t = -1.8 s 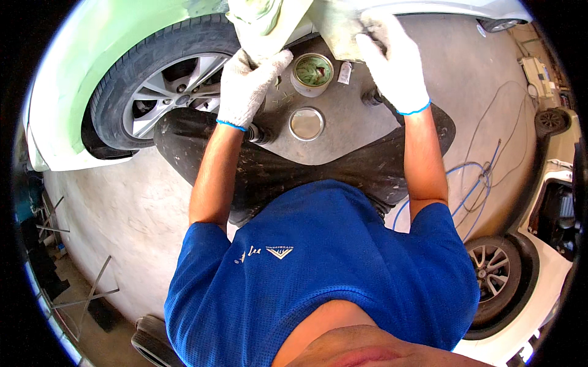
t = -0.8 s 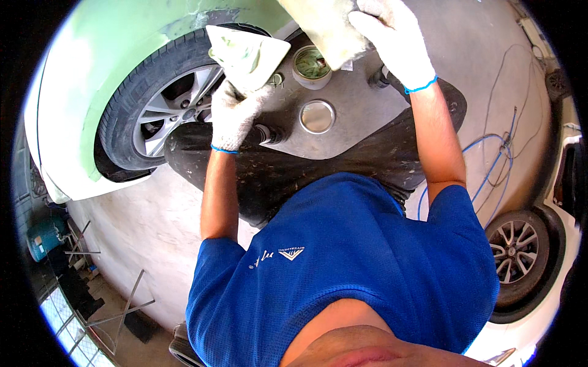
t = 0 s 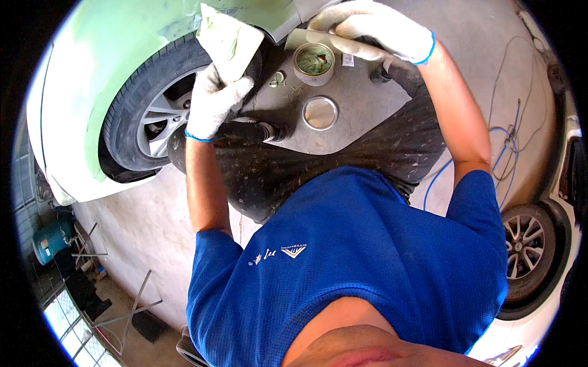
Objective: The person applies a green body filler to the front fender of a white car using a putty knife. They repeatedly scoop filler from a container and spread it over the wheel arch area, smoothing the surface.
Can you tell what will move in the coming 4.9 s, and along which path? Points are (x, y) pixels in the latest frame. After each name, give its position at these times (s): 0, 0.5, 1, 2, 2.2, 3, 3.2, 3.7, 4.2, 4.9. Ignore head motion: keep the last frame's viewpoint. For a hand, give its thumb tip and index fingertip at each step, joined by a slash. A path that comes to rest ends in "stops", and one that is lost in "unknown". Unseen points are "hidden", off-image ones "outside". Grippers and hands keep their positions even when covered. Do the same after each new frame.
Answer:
triangular putty knife: (229, 44) (268, 46) (270, 45) (268, 36) (268, 35) (264, 40) (280, 57) (281, 43) (285, 111) (200, 170)
flat rectangular filler spreader: (333, 44) (341, 47) (341, 37) (332, 23) (318, 44) (326, 19) (309, 27) (331, 58) (249, 97) (181, 146)
left hand: (250, 85)/(246, 69) (272, 88)/(273, 61) (275, 79)/(266, 58) (277, 64)/(265, 53) (280, 64)/(266, 54) (280, 70)/(267, 62) (284, 86)/(275, 71) (292, 77)/(282, 60) (281, 135)/(270, 128) (213, 169)/(206, 169)
right hand: (335, 24)/(314, 29) (325, 42)/(319, 64) (330, 30)/(313, 46) (318, 14)/(295, 23) (318, 30)/(305, 33) (346, 11)/(339, 1) (334, 24)/(324, 15) (326, 42)/(311, 33) (284, 95)/(280, 95) (334, 113)/(340, 112)

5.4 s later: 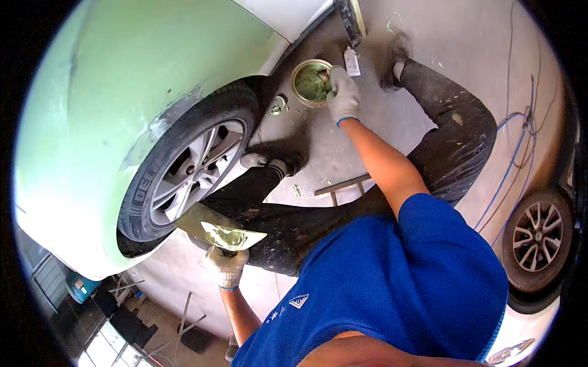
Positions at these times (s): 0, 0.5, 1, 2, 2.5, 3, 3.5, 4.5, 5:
triangular putty knife: (231, 239) (230, 242) (223, 246) (230, 228) (260, 152) (275, 143) (277, 146) (274, 149) (271, 151)
flat rectangular filler spreader: (198, 221) (199, 225) (200, 223) (195, 218) (223, 174) (247, 165) (249, 168) (248, 172) (251, 172)
round metal can lid: (330, 84) (314, 83) stops
white hardener tube: (352, 61) (352, 61) (349, 61) (348, 59) (353, 75) (324, 170) (324, 175) (323, 186) (323, 183)
left hand: (243, 243)/(233, 241) (244, 245)/(234, 243) (235, 245)/(232, 247) (240, 235)/(230, 234) (280, 185)/(271, 182) (297, 170)/(297, 167) (298, 174)/(297, 167) stops
right hand: (331, 93)/(337, 82) (318, 80)/(334, 65) (347, 57)/(359, 59) (349, 53)/(353, 46) (347, 59)/(334, 54) (308, 161)/(308, 157) (301, 165)/(311, 164) (295, 175)/(301, 164) (292, 173)/(302, 164)

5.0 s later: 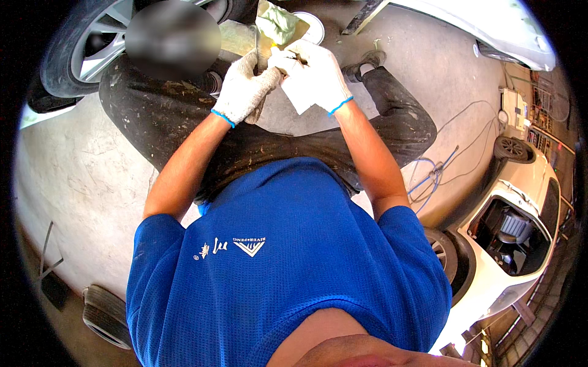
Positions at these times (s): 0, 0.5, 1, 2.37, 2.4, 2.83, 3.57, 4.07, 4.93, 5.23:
triangular putty knife: (275, 31) (277, 33) (277, 34) (267, 40) (267, 41) (268, 39) (290, 51) (294, 45) outside outside
flat rectangular filler spreader: (235, 39) (236, 39) (235, 40) (225, 45) (224, 45) (225, 43) (228, 56) (226, 48) (296, 42) (322, 31)
white hardener tube: (297, 89) (297, 88) (300, 89) (302, 61) (303, 54) (285, 24) stops
left hand: (281, 68)/(277, 64) (280, 70)/(276, 67) (280, 75)/(276, 68) (273, 73)/(271, 67) (272, 73)/(270, 67) (273, 72)/(272, 67) (298, 94)/(287, 92) (291, 107)/(293, 91) outside outside
right hand: (277, 62)/(285, 63) (276, 64)/(285, 64) (276, 66)/(285, 65) (307, 45)/(304, 45) (309, 40)/(306, 41) (314, 44)/(316, 42) (514, 226)/(530, 223) (425, 37)/(421, 25) (331, 26)/(309, 8) (357, 19)/(336, 0)

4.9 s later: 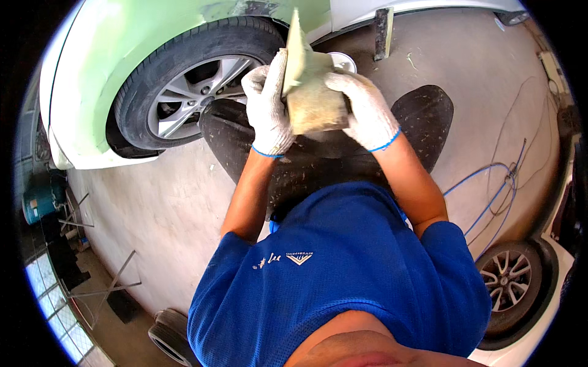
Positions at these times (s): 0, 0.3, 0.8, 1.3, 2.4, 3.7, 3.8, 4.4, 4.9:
triangular putty knife: (294, 55) (299, 54) (305, 54) (320, 63) (298, 46) (292, 40) (281, 39) (301, 37) (290, 33)
flat rectangular filler spreader: (317, 95) (329, 81) (337, 61) (364, 2) (309, 23) (306, 3) outside (316, 18) (305, 30)
left hand: (277, 66)/(269, 68) (284, 63)/(279, 67) (303, 87)/(296, 60) (328, 106)/(320, 86) (322, 86)/(316, 71) (317, 84)/(312, 71) (309, 85)/(303, 71) (322, 83)/(317, 62) (314, 77)/(305, 58)
right hand: (333, 76)/(317, 66) (346, 63)/(330, 54) (354, 45)/(336, 35) (389, 13)/(379, 10) (347, 23)/(332, 15) (346, 10)/(329, 1) (357, 6)/outside (359, 17)/(338, 8) (345, 40)/(326, 28)

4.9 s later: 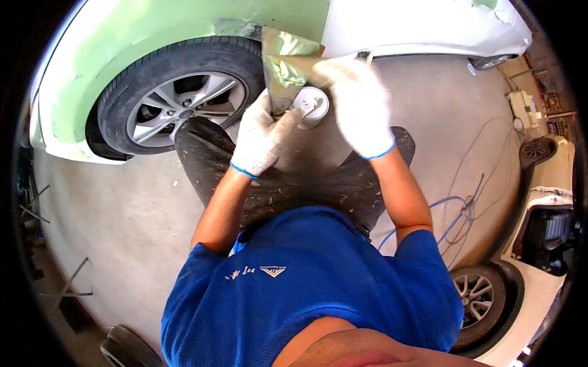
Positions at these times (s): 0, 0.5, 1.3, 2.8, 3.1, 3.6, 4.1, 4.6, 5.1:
triangular putty knife: (288, 66) (290, 77) (294, 80) (287, 75) (295, 74) (303, 65) (270, 80) (294, 78) (294, 71)
flat rectangular filler spreader: (305, 66) (306, 55) (321, 105) (291, 67) (316, 47) (315, 109) (356, 58) (332, 58) (313, 62)
left hand: (302, 109)/(296, 91) (299, 119)/(297, 107) (282, 107)/(282, 77) (302, 112)/(297, 96) (306, 113)/(301, 101) (283, 86)/(280, 52) (288, 113)/(278, 103) (299, 115)/(292, 106) (307, 110)/(306, 89)
right hand: (336, 81)/(323, 68) (350, 64)/(335, 53) (335, 85)/(321, 74) (332, 76)/(317, 63) (345, 57)/(331, 46) (335, 79)/(318, 68) (382, 55)/(379, 42) (350, 70)/(343, 61) (333, 78)/(321, 62)

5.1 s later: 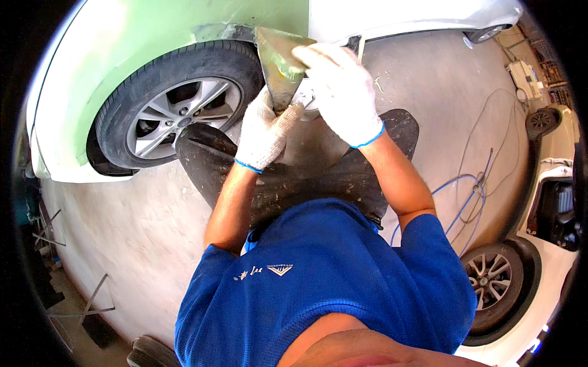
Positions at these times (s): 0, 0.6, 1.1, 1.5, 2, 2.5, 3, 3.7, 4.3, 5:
triangular putty knife: (280, 66) (275, 67) (282, 60) (290, 63) (294, 63) (300, 56) (239, 65) (265, 76) (269, 62) (274, 61)
flat rectangular filler spreader: (296, 55) (319, 32) (287, 65) (326, 36) (295, 48) (341, 37) (281, 79) (291, 22) (297, 69) (335, 30)
left hand: (299, 104)/(295, 83) (293, 113)/(288, 92) (296, 105)/(293, 79) (305, 113)/(300, 91) (311, 107)/(308, 82) (309, 107)/(304, 87) (252, 94)/(239, 68) (281, 107)/(269, 108) (291, 107)/(284, 80) (301, 112)/(292, 86)
right hand: (319, 68)/(305, 53) (357, 49)/(346, 35) (330, 67)/(315, 51) (350, 43)/(336, 31) (333, 67)/(320, 54) (357, 46)/(348, 38) (293, 73)/(283, 63) (315, 39)/(306, 29) (329, 77)/(316, 59) (361, 37)/(353, 22)

